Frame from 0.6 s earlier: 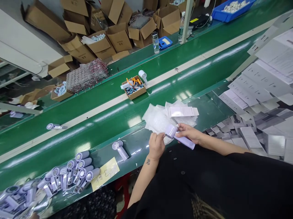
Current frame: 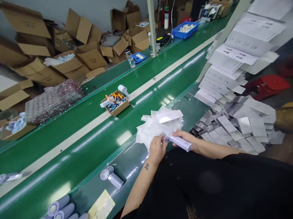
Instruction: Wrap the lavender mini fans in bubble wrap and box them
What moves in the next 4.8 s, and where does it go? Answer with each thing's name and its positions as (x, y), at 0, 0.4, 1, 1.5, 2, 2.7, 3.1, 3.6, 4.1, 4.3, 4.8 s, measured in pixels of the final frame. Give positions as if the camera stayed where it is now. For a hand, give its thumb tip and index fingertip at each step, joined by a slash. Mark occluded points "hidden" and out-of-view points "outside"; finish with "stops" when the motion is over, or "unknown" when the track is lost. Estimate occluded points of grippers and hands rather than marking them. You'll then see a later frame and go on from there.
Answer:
lavender mini fan: (178, 141) (189, 149) (216, 120) (195, 107) (192, 94) (206, 91) (198, 98) hidden hidden hidden hidden
lavender mini fan: (112, 177) (112, 177) (112, 177) (112, 177) (112, 177) (112, 177) (112, 177) (112, 177) (117, 172) (146, 145) (171, 138)
white product box: hidden hidden (251, 47) (229, 54) (205, 84) (188, 106) (185, 106) (168, 87) (172, 79) stops
bubble wrap bag: (163, 133) (180, 139) (200, 124) (180, 114) (182, 98) (198, 94) (192, 102) hidden hidden hidden hidden
left hand: (167, 143)/(169, 140) (177, 139)/(177, 133) (196, 122)/(192, 119) (175, 109)/(171, 111) (177, 96)/(174, 96) (195, 97)/(195, 96) (199, 111)/(197, 104) (148, 138)/(148, 138) (124, 167)/(126, 171) (147, 152)/(152, 153) (150, 145)/(151, 144)
right hand: (173, 134)/(176, 133) (182, 140)/(186, 140) (208, 104)/(208, 99) (231, 68)/(228, 70) unknown

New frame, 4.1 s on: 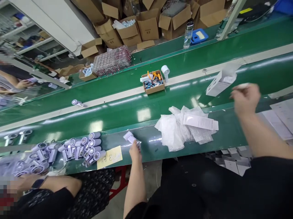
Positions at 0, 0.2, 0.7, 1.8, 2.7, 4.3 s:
lavender mini fan: (132, 139) (163, 134) (195, 147) (199, 154) (202, 156) (271, 159)
bubble wrap bag: hidden hidden (170, 131) (176, 136) (184, 127) (264, 155)
left hand: (138, 140)/(138, 144) (163, 142)/(166, 145) (167, 137)/(168, 136) (183, 147)/(182, 147) (183, 150)/(186, 146) (264, 169)/(268, 141)
right hand: (226, 93)/(228, 90) (176, 132)/(175, 133) (194, 149)/(188, 136) (196, 154)/(192, 135) (195, 153)/(197, 143) (287, 152)/(281, 148)

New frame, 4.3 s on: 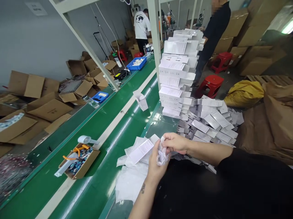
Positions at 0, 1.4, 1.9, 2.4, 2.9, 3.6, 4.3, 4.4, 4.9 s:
lavender mini fan: (162, 153) (171, 124) hidden hidden hidden hidden hidden hidden hidden
white product box: hidden (171, 126) (145, 116) (140, 113) (136, 110) stops
white box with fan picture: (142, 150) (142, 150) (142, 150) (142, 150) (142, 150) (137, 155) (137, 168) (138, 166) (125, 175)
stack of bubble wrap bags: (133, 175) (133, 175) (133, 175) (133, 175) (133, 175) (135, 175) (141, 175) stops
bubble wrap bag: (162, 152) (171, 124) hidden hidden hidden hidden hidden hidden hidden
left hand: (170, 158)/(158, 141) (169, 128)/(167, 122) (154, 144)/(154, 142) outside outside (135, 184)/(123, 193) (127, 198)/(121, 203) (125, 194)/(117, 197) (127, 184)/(113, 178)
right hand: (163, 142)/(163, 140) (170, 132)/(168, 122) (150, 120)/(146, 112) unknown

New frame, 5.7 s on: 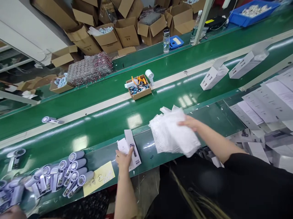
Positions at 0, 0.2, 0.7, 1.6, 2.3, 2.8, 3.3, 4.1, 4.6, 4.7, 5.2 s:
white box with fan picture: (130, 152) (130, 152) (130, 152) (130, 152) (130, 152) (130, 152) (130, 152) (130, 148) (164, 127) (167, 126) (178, 121)
stack of bubble wrap bags: (170, 132) (164, 133) (163, 133) (164, 128) (164, 128) (164, 128) (164, 128) (162, 135) (165, 135) stops
loose bubble wrap bag: hidden (181, 118) (182, 117) (187, 124) (164, 151) (154, 148) (179, 147) hidden hidden hidden hidden
crumpled bubble wrap piece: hidden (171, 114) (171, 114) (181, 109) (187, 113) (178, 115) hidden hidden hidden hidden hidden
left hand: (131, 147)/(119, 148) (152, 139)/(146, 132) (167, 133)/(163, 130) (183, 134)/(178, 130) (154, 139)/(150, 135) (144, 144)/(139, 139) (121, 149)/(120, 148) (137, 152)/(121, 152) (169, 138)/(158, 128) (170, 136)/(161, 126) (151, 131)/(149, 129)
right hand: (179, 124)/(176, 118) (159, 129)/(163, 118) (175, 121)/(176, 121) (182, 118)/(184, 122) (184, 109)/(182, 105) (170, 106)/(175, 99) (168, 128)/(165, 126) (161, 128)/(168, 115) (176, 122)/(175, 120) (188, 120)/(187, 116) (184, 127)/(179, 115)

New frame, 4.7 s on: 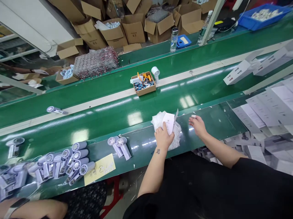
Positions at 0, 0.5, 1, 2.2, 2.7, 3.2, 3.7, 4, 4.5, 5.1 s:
lavender mini fan: (124, 147) (124, 147) (133, 141) (182, 160) (185, 160) (183, 164) (195, 169) (211, 165) (219, 159) (225, 166)
white box with fan picture: (169, 122) (181, 119) (186, 119) (191, 119) stops
bubble wrap bag: hidden hidden hidden (164, 136) (162, 134) (167, 137) (172, 139) (182, 135) (211, 129) (213, 136)
left hand: (172, 133)/(164, 122) (154, 126)/(152, 124) (138, 142)/(138, 146) (170, 154)/(166, 154) (169, 148)/(170, 147) unknown
right hand: (190, 117)/(190, 114) (186, 125)/(182, 113) (188, 123)/(187, 112) (182, 162)/(173, 151) (182, 163)/(175, 142) (182, 167)/(175, 155) (191, 165)/(185, 147) (205, 155)/(199, 145) (220, 150)/(216, 149) (224, 155)/(220, 153)

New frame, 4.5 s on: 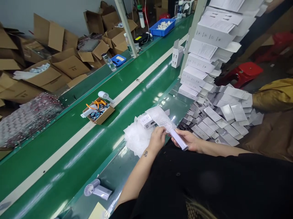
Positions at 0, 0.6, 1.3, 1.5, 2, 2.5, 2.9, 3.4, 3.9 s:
lavender mini fan: (176, 137) (183, 139) (187, 134) (185, 131) (182, 110) (174, 108) (172, 92) (181, 92) (183, 101)
white product box: hidden hidden hidden hidden (240, 6) (219, 23) (182, 91) (179, 100) (180, 98)
bubble wrap bag: (161, 119) (166, 123) (183, 129) (185, 131) (182, 109) (172, 107) (170, 91) (181, 92) (183, 101)
left hand: (166, 132)/(167, 131) (176, 135)/(176, 131) (175, 133)/(178, 133) (175, 130)/(177, 130) (185, 115)/(181, 107) (166, 103)/(162, 105) (162, 91)/(158, 93) (180, 95)/(180, 93) (186, 104)/(180, 100)
right hand: (174, 129)/(172, 131) (179, 132)/(177, 131) (193, 132)/(195, 133) (194, 131)/(195, 130) (192, 98)/(191, 98) (223, 36)/(223, 41) (181, 98)/(179, 95) (178, 109)/(179, 99) (182, 111)/(182, 100)

